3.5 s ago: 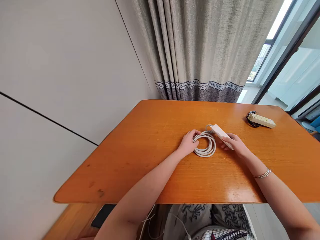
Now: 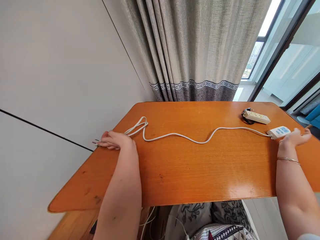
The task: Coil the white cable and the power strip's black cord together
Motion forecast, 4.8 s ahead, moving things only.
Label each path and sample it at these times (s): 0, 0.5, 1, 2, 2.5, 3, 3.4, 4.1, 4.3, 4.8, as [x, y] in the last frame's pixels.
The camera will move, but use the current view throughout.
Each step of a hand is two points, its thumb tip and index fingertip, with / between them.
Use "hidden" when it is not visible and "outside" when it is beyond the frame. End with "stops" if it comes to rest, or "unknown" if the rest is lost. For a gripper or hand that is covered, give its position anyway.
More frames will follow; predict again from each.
cream power strip with black cord: [257, 117] [257, 117] [251, 115] [217, 123] [244, 134] [279, 138] [302, 146] [288, 145] [285, 144] [296, 144]
left hand: [113, 134]/[109, 133] [123, 125]/[113, 128] [121, 128]/[115, 125] [208, 145]/[208, 128] [187, 125]/[174, 106] [154, 112]/[154, 100] [130, 110]/[142, 112] [134, 117]/[142, 119] [144, 117]/[149, 124] [180, 130]/[178, 135]

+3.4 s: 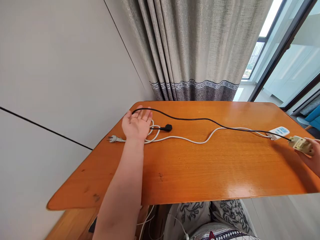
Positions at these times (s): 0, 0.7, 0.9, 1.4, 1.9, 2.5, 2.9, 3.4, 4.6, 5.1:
white power strip with white cable: [279, 133] [279, 133] [279, 133] [279, 133] [279, 134] [264, 137] [207, 127] [243, 141] [251, 143] [242, 142]
cream power strip with black cord: [302, 145] [288, 144] [284, 143] [295, 144] [295, 144] [285, 146] [277, 147] [277, 144] stops
left hand: [130, 108]/[142, 110] [133, 115]/[142, 118] [143, 116]/[149, 123] [180, 128]/[177, 133] [190, 141]/[190, 139] [180, 123]/[181, 125] [183, 128]/[178, 122] [181, 126]/[184, 129] [117, 116]/[116, 116] [179, 124]/[172, 108]

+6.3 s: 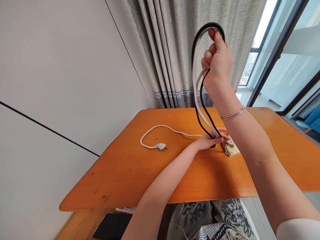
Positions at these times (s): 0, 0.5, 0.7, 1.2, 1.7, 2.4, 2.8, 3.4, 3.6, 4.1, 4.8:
white power strip with white cable: [229, 141] [219, 141] [213, 141] [196, 126] [193, 127] [196, 130] [210, 139] [208, 143] [207, 147] [210, 147] [212, 146]
cream power strip with black cord: [231, 149] [225, 153] [216, 154] [193, 145] [194, 143] [199, 149] [205, 155] [206, 160] [201, 165] [196, 164] [193, 164]
left hand: [224, 139]/[227, 135] [209, 143]/[208, 149] [201, 134]/[199, 141] [180, 102]/[181, 109] [179, 102]/[181, 109] [185, 109]/[196, 119] [210, 147]/[206, 127] [209, 134]/[207, 135] [209, 138]/[208, 138] [206, 136]/[207, 134] [203, 127]/[204, 113]
right hand: [219, 28]/[208, 31] [262, 64]/[266, 64] [257, 84]/[260, 87] [231, 105]/[232, 106] [220, 113]/[217, 111] [200, 136]/[193, 138] [202, 121]/[200, 121] [201, 117]/[206, 117] [203, 117]/[207, 110] [203, 113]/[205, 107] [203, 118]/[203, 112]

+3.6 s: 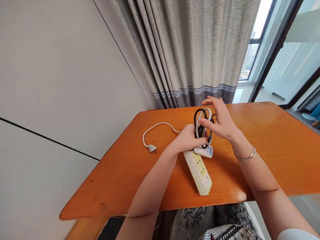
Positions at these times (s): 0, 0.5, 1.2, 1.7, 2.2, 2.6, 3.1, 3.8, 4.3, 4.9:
white power strip with white cable: [204, 151] [208, 150] [211, 148] [208, 144] [205, 145] [206, 144] [207, 143] [213, 145] [212, 141] [209, 145]
cream power strip with black cord: [198, 171] [193, 169] [191, 168] [191, 167] [190, 168] [190, 168] [190, 167] [191, 167] [191, 165] [189, 168]
left hand: [206, 140]/[206, 140] [204, 138]/[204, 135] [201, 128]/[201, 113] [197, 125]/[199, 113] [195, 125]/[196, 116] [195, 125]/[198, 116] [197, 125]/[200, 120] [208, 132]/[203, 133] [202, 123]/[201, 130] [196, 118]/[197, 122]
right hand: [197, 118]/[202, 110] [198, 113]/[201, 107] [200, 118]/[200, 112] [207, 121]/[198, 104] [204, 119]/[197, 107] [202, 119]/[199, 116] [203, 119]/[203, 111] [201, 119]/[201, 111] [202, 110]/[198, 112] [195, 123]/[193, 114]

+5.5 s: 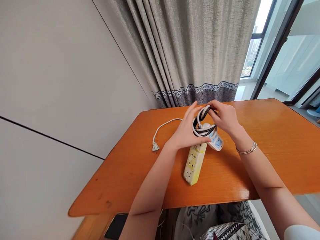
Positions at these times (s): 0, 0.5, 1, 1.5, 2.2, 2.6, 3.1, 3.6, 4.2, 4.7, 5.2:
white power strip with white cable: [215, 140] [212, 143] [208, 142] [211, 145] [205, 151] [209, 149] [214, 147] [208, 150] [218, 139] [224, 134] [227, 139]
cream power strip with black cord: [195, 163] [192, 164] [190, 166] [188, 167] [183, 175] [186, 172] [191, 170] [185, 174] [199, 156] [204, 150] [204, 153]
left hand: [212, 139]/[204, 107] [211, 142]/[203, 110] [201, 136]/[201, 113] [202, 146]/[206, 110] [199, 131]/[203, 119] [200, 125]/[204, 116] [215, 145]/[211, 114] [210, 143]/[210, 115] [200, 128]/[212, 122] [204, 129]/[204, 121] [190, 127]/[193, 127]
right hand: [207, 110]/[205, 109] [208, 109]/[205, 108] [208, 109]/[205, 109] [208, 110]/[205, 107] [207, 117]/[204, 109] [214, 112]/[218, 103] [213, 111]/[210, 108] [216, 111]/[217, 107] [242, 91]/[245, 90] [253, 86]/[257, 87] [254, 90]/[262, 85]

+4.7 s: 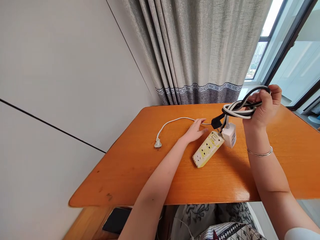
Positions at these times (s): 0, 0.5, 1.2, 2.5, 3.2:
white power strip with white cable: [229, 135] [231, 140] [216, 155] [222, 137] [185, 137]
cream power strip with black cord: [208, 149] [209, 152] [189, 170] [209, 151] [170, 150]
left hand: [207, 128]/[207, 120] [193, 126]/[195, 126] [200, 116]/[199, 103] [220, 139]/[219, 128] [187, 133]/[182, 130]
right hand: [262, 88]/[266, 90] [264, 93]/[273, 87] [207, 118]/[199, 111] [244, 97]/[248, 99] unknown

